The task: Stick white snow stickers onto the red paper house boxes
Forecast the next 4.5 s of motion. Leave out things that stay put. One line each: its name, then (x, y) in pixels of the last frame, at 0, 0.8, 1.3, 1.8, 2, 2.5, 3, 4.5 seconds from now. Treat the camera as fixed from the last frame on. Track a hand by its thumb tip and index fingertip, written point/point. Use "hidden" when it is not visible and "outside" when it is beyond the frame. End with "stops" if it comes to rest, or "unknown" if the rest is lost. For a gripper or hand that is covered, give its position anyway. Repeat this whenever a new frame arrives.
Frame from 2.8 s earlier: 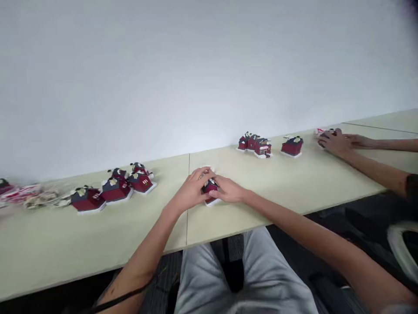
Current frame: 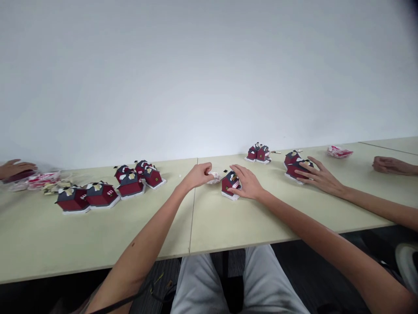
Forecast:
red paper house box: (230, 184) (230, 186) (230, 183) (227, 179) (226, 179) (225, 179) (224, 180) (212, 172)
white and red striped sticker: (213, 175) (213, 185) (219, 184) (221, 187) (220, 187) (219, 187) (219, 187) (213, 177)
left hand: (211, 176)/(207, 175) (216, 188)/(217, 188) (220, 186)/(219, 182) (223, 189)/(222, 188) (222, 189)/(221, 188) (220, 188)/(219, 188) (221, 189)/(217, 187) (215, 177)/(210, 163)
right hand: (229, 190)/(229, 167) (226, 192)/(226, 168) (226, 192)/(227, 166) (223, 195)/(226, 167) (221, 195)/(225, 168) (220, 191)/(223, 169) (220, 192)/(222, 171) (215, 175)/(214, 162)

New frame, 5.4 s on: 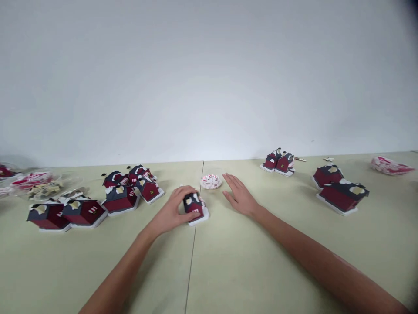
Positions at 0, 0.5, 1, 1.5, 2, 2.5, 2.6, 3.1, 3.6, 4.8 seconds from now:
red paper house box: (195, 208) (155, 200) stops
red paper house box: (284, 162) (284, 162) (284, 162) (283, 164) (285, 167) (272, 186) (267, 194) (237, 194) (239, 197) (237, 200)
white and red striped sticker: (196, 211) (154, 200) (148, 201) stops
white and red striped sticker: hidden hidden hidden hidden hidden (216, 191) (217, 202) (216, 193) (227, 201) (229, 202)
left hand: (199, 213)/(198, 194) (157, 200)/(151, 185) unknown
right hand: (225, 193)/(223, 176) (230, 183)/(228, 180) (267, 163)/(272, 154) (283, 164)/(293, 157) (283, 168)/(294, 160) (272, 187)/(278, 177) (269, 195)/(275, 184) (237, 200)/(242, 178) (235, 206)/(238, 180) (233, 209)/(236, 185)

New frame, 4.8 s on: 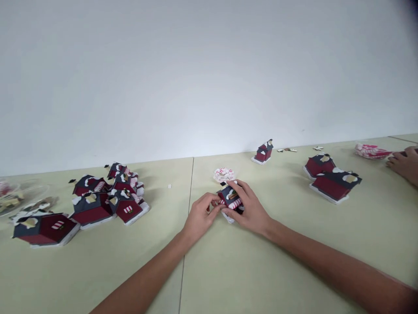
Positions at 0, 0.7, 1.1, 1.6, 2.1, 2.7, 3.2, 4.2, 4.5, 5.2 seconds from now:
red paper house box: (230, 200) (228, 209) (224, 207) (188, 178) (200, 179) (171, 173) (156, 175) (155, 172) stops
red paper house box: (336, 185) (336, 185) (336, 185) (336, 185) (330, 185) (322, 188) (317, 189) (258, 200) (231, 195) (231, 197)
white and red striped sticker: (221, 202) (224, 209) (226, 213) hidden hidden hidden hidden (156, 173) stops
white and red striped sticker: hidden hidden hidden hidden hidden hidden hidden hidden (214, 169) (214, 191)
left hand: (222, 206)/(221, 202) (231, 218)/(231, 193) (226, 213)/(227, 192) (182, 180)/(181, 173) (199, 180)/(202, 171) (173, 171)/(173, 164) (165, 168)/(161, 162) (221, 165)/(225, 164) (217, 170)/(219, 167) (218, 189)/(216, 190)
right hand: (226, 210)/(227, 183) (225, 214)/(226, 182) (237, 200)/(232, 179) (351, 171)/(364, 161) (330, 179)/(341, 170) (326, 179)/(332, 172) (327, 179)/(324, 173) (260, 207)/(258, 182) (231, 203)/(226, 179) (232, 202)/(226, 177)

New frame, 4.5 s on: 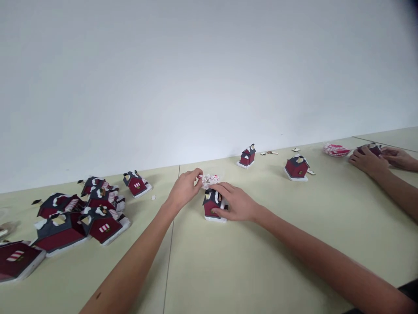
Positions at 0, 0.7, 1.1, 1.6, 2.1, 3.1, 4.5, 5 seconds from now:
red paper house box: (215, 204) (215, 206) (219, 202) (218, 202) (218, 203) (217, 203) (181, 249) (126, 268)
white and red striped sticker: (199, 178) (199, 201) (207, 203) (212, 207) (212, 208) (213, 208) (190, 242) (147, 257)
left hand: (202, 178)/(204, 175) (203, 198)/(201, 200) (207, 205)/(207, 204) (213, 207)/(211, 207) (214, 207)/(211, 210) (213, 207)/(209, 209) (189, 249)/(195, 222) unknown
right hand: (216, 212)/(210, 188) (217, 211)/(210, 186) (216, 210)/(217, 179) (213, 213)/(218, 177) (214, 212)/(217, 180) (213, 213)/(216, 183) (221, 223)/(213, 202) (289, 160)/(296, 148)

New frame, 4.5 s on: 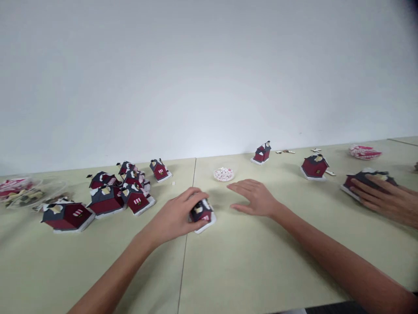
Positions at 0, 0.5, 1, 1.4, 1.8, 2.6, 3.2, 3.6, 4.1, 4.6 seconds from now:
red paper house box: (202, 214) (158, 219) (103, 227) stops
red paper house box: (366, 186) (366, 186) (325, 177) (305, 172) (300, 169) (285, 173) (258, 174) (250, 177) (247, 179) (246, 180)
white and red striped sticker: (205, 218) (170, 224) (129, 230) (85, 237) stops
white and red striped sticker: hidden hidden hidden hidden hidden (233, 153) (236, 185) (234, 184) (237, 186) (238, 188)
right hand: (233, 205)/(227, 187) (305, 154)/(313, 143) (318, 170)/(322, 164) (280, 164)/(278, 165) (270, 167)/(271, 159) (262, 182)/(262, 162) (245, 188)/(256, 161) (243, 191)/(252, 162) (243, 194)/(248, 165) (242, 195)/(247, 166)

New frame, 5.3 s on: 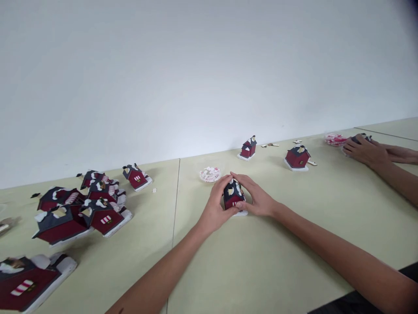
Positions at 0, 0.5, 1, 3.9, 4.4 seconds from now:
red paper house box: (233, 196) (231, 201) (175, 196) (129, 196) (129, 196)
red paper house box: (358, 142) (358, 142) (358, 142) (358, 142) (312, 169)
white and red striped sticker: (235, 204) (234, 207) (178, 199) (130, 198) (130, 198)
left hand: (238, 207)/(232, 178) (239, 211)/(237, 186) (182, 190)/(175, 180) (230, 158)/(232, 158) (217, 172)/(215, 168)
right hand: (236, 206)/(231, 174) (236, 211)/(227, 179) (239, 186)/(238, 188) (275, 168)/(271, 164) (310, 165)/(321, 153)

